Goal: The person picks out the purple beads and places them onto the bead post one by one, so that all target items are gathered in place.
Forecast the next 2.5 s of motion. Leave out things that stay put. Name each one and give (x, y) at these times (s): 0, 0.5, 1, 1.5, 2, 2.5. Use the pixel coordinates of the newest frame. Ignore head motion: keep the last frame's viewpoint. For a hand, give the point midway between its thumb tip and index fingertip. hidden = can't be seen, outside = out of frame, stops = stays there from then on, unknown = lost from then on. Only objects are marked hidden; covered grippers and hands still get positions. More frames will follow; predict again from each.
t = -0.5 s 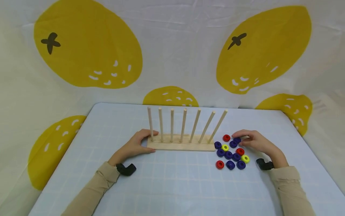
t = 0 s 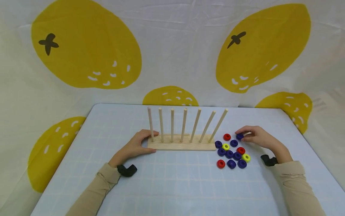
purple bead: (239, 136) (242, 130) (244, 119) (242, 109) (234, 99) (223, 88)
right hand: (239, 138) (242, 131) (244, 120) (242, 110) (235, 100) (223, 88)

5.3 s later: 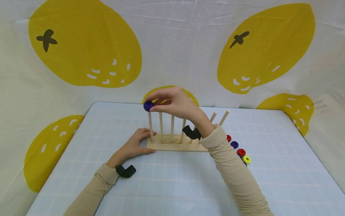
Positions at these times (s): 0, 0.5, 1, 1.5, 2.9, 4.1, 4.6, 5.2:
purple bead: (149, 106) (149, 108) (152, 140) stops
right hand: (147, 106) (148, 109) (148, 105) (160, 99) (249, 113) (236, 145) stops

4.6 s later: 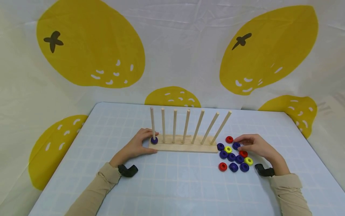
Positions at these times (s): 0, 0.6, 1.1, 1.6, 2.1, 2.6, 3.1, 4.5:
purple bead: (236, 146) (238, 145) (240, 141) (239, 134) (240, 127) (241, 116) (237, 103) (198, 92)
right hand: (237, 146) (238, 144) (240, 141) (240, 134) (241, 127) (242, 116) (238, 102) (199, 90)

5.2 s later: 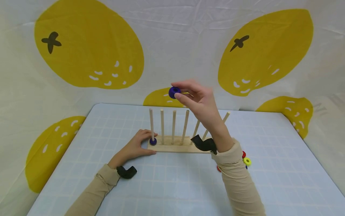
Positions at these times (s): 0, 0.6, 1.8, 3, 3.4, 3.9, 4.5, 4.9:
purple bead: (175, 92) (157, 95) (152, 126) (153, 139) stops
right hand: (174, 92) (158, 94) (149, 107) (201, 104) (228, 108) (250, 114) (227, 131) (218, 145)

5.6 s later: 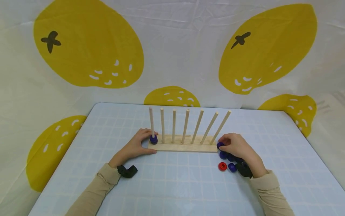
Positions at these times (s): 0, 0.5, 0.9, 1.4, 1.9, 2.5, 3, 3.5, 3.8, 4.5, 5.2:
purple bead: (220, 146) (223, 142) (226, 138) (230, 130) (235, 119) (242, 100) (232, 89) (211, 83) (196, 81) (168, 90) (153, 100)
right hand: (219, 147) (222, 143) (225, 139) (229, 130) (234, 118) (241, 97) (231, 86) (208, 80) (193, 80) (165, 89) (150, 100)

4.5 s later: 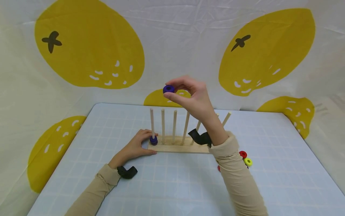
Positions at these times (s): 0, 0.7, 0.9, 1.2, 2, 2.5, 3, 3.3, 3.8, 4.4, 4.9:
purple bead: (169, 91) (153, 101) (151, 105) (151, 109) (153, 137) stops
right hand: (166, 91) (151, 100) (149, 105) (149, 109) (149, 106) (156, 100) (175, 98) (190, 98) (216, 102) (236, 120) (227, 143)

